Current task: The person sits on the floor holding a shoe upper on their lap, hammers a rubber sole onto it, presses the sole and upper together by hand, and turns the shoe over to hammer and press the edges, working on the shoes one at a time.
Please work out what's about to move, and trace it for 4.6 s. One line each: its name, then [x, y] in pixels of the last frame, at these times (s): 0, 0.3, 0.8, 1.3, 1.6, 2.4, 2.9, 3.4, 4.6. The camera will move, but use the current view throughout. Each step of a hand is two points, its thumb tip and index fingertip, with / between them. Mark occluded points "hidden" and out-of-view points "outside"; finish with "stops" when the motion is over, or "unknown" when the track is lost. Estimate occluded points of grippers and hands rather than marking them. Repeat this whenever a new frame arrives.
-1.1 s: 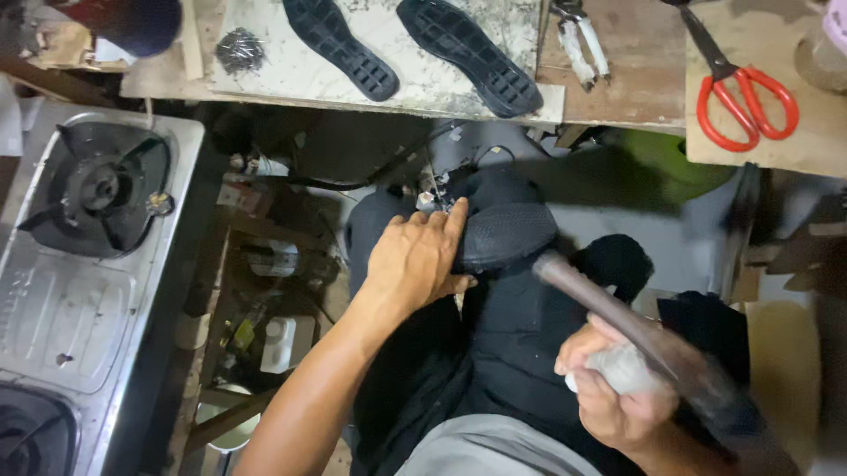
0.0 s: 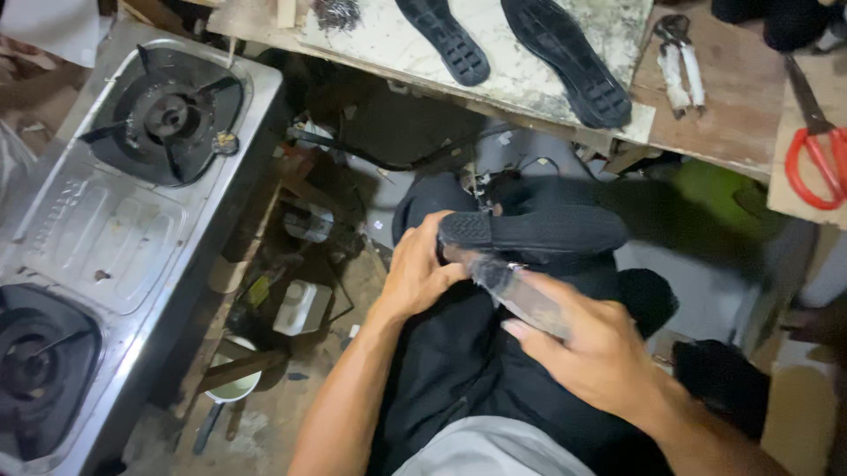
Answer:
black lace shoe with buckle: [529, 233] [530, 233] [532, 227] [531, 248] [491, 344] [519, 344] [515, 347] [511, 341] [545, 289]
hammer with white-wrapped handle: [527, 299] [573, 313] [716, 126] [639, 258] [647, 343] [616, 358] [674, 320] [747, 128] [770, 170]
left hand: [478, 267]/[455, 214] [480, 268]/[455, 214] [481, 249]/[457, 197] [479, 283]/[456, 222] [497, 311]/[493, 259] [530, 294]/[523, 275] [522, 280]/[526, 260] [506, 256]/[517, 240] [490, 323]/[492, 311]
right hand: [526, 340]/[536, 304] [537, 337]/[543, 309] [700, 166]/[738, 129] [624, 281]/[661, 232] [640, 349]/[632, 292] [577, 344]/[581, 364] [645, 303]/[650, 282] [718, 124]/[736, 90] [634, 262]/[598, 278]

